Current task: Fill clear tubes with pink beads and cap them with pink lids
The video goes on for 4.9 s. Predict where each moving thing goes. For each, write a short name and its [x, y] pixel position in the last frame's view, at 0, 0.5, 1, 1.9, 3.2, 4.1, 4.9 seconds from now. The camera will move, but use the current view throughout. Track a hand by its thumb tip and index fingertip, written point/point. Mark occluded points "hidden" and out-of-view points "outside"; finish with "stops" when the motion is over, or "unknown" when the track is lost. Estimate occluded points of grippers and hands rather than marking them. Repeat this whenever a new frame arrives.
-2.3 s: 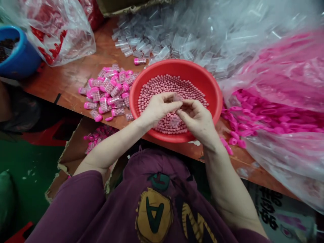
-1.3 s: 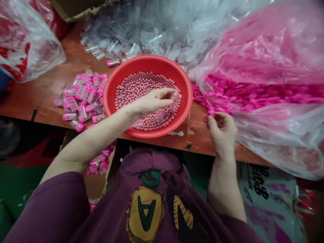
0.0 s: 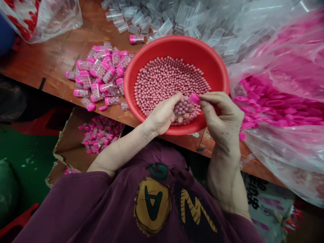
clear plastic tube for beads: [182, 108] [184, 108] [188, 107] [185, 108] [190, 111] stops
pink plastic lid: [194, 99] [201, 94] [194, 98] [190, 100] [195, 101] [197, 106] [194, 101]
left hand: [186, 84]/[189, 103] [188, 86]/[192, 103] [193, 103]/[196, 101] [197, 99]/[193, 103] [195, 101]/[196, 107] [206, 104]/[201, 106] [189, 100]/[197, 103]
right hand: [200, 101]/[196, 98] [201, 101]/[196, 96] [199, 100]/[196, 98] [198, 111]/[192, 100] [180, 112]/[191, 93] [203, 104]/[204, 97] [179, 114]/[194, 96]

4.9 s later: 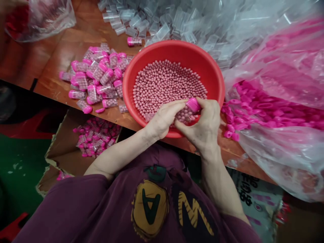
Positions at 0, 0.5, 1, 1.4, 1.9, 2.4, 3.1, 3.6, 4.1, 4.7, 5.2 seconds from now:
clear plastic tube for beads: [186, 113] [185, 112] [182, 112] [175, 106] [113, 68] hidden hidden hidden hidden hidden hidden
pink plastic lid: [193, 105] [187, 102] [184, 104] [176, 99] [114, 56] hidden hidden hidden hidden hidden hidden
clear plastic tube for beads: hidden hidden hidden hidden [176, 113] [184, 100] [184, 88] [196, 105] [195, 104] [183, 109] [184, 109]
left hand: [188, 103]/[196, 107] [187, 105]/[195, 101] [186, 105]/[193, 101] [180, 100]/[168, 88] [114, 60]/[99, 45] [179, 97]/[177, 94] [183, 96]/[184, 92] [186, 110]/[193, 110] [195, 108]/[199, 102] [181, 108]/[189, 102] [181, 107]/[187, 99]
right hand: [178, 116]/[193, 99] [174, 116]/[186, 94] [175, 109]/[181, 100] [166, 110]/[174, 92] [188, 96]/[192, 80] [182, 105]/[180, 96] [207, 110]/[204, 100] [220, 126]/[216, 121] [216, 106]/[208, 98] [185, 117]/[189, 112] [181, 117]/[187, 114]

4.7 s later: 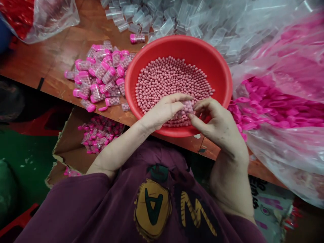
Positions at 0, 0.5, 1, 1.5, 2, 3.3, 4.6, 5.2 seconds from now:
clear plastic tube for beads: [187, 107] [188, 108] [185, 102] [184, 100] [176, 97] [183, 103] [188, 106] [184, 109]
pink plastic lid: hidden hidden hidden hidden hidden [245, 126] [201, 96] [192, 105]
left hand: [185, 107]/[194, 101] [185, 106]/[191, 97] [184, 106]/[190, 95] [181, 104]/[189, 93] [175, 89]/[182, 89] [183, 92]/[185, 95] [195, 104]/[198, 98] [205, 106]/[198, 107]
right hand: [189, 116]/[193, 111] [185, 116]/[191, 113] [200, 103]/[195, 98] [238, 110]/[233, 105] [182, 118]/[186, 121] [244, 124]/[245, 123] [202, 101]/[200, 92] [194, 109]/[189, 105]

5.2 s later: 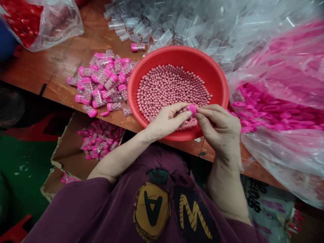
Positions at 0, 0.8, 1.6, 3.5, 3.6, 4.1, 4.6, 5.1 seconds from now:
clear plastic tube for beads: [185, 115] [188, 115] [176, 103] [87, 111] stops
pink plastic lid: [192, 110] [196, 111] [179, 97] hidden hidden [94, 113] stops
clear plastic tube for beads: hidden hidden hidden [183, 114] [191, 113] [195, 109] [184, 119] [187, 115]
pink plastic lid: hidden hidden hidden [232, 134] [233, 135] [259, 111] [198, 112] [196, 105]
left hand: [204, 112]/[198, 112] [203, 111]/[195, 112] [187, 95]/[185, 93] [178, 114]/[178, 115] [182, 118]/[184, 118] [200, 116]/[200, 112] [190, 108]/[190, 119] [194, 108]/[193, 110]
right hand: [194, 114]/[189, 110] [214, 93]/[203, 84] [168, 114]/[175, 88] unknown

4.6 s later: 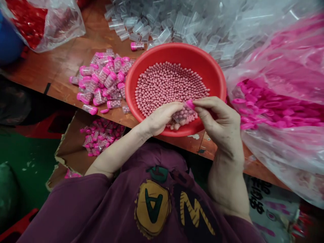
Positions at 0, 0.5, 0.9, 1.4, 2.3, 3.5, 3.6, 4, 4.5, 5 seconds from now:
clear plastic tube for beads: [180, 114] [183, 110] [184, 109] [188, 113] [180, 106] [181, 109] [181, 108] [175, 105] stops
pink plastic lid: [190, 105] [187, 98] [186, 99] [197, 88] [181, 97] [186, 102] [185, 101] [179, 96] [182, 95] [178, 96]
left hand: [186, 103]/[186, 114] [190, 103]/[189, 106] [195, 104]/[190, 109] [203, 107]/[193, 111] [195, 103]/[188, 103] [200, 106]/[192, 102] [198, 107]/[192, 103] [191, 103]/[184, 98] [197, 102]/[188, 99] [196, 103]/[187, 99]
right hand: [194, 106]/[190, 103] [194, 101]/[190, 98] [192, 105]/[189, 103] [204, 98]/[198, 86] [193, 102]/[189, 100] [193, 108]/[192, 106] [195, 106]/[194, 106] [189, 109]/[184, 103] [188, 104]/[189, 103] [188, 110]/[184, 106]

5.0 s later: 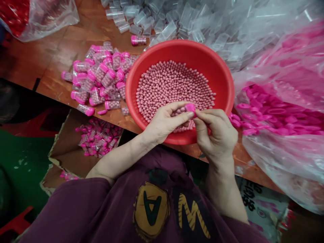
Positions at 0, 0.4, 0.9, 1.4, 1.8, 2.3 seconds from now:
clear plastic tube for beads: [182, 113] [188, 122] [185, 121] [180, 108] [176, 109] hidden
pink plastic lid: [191, 110] [199, 123] [195, 121] [187, 104] [182, 103] hidden
left hand: [206, 114]/[194, 106] [211, 131]/[201, 119] [203, 130]/[199, 120] [199, 108]/[187, 102] [193, 104]/[185, 99] [163, 81]/[162, 70]
right hand: [195, 119]/[191, 114] [272, 84]/[205, 86] [246, 75]/[198, 80] [175, 121]/[188, 93] [171, 119]/[181, 94] [231, 121]/[225, 117]

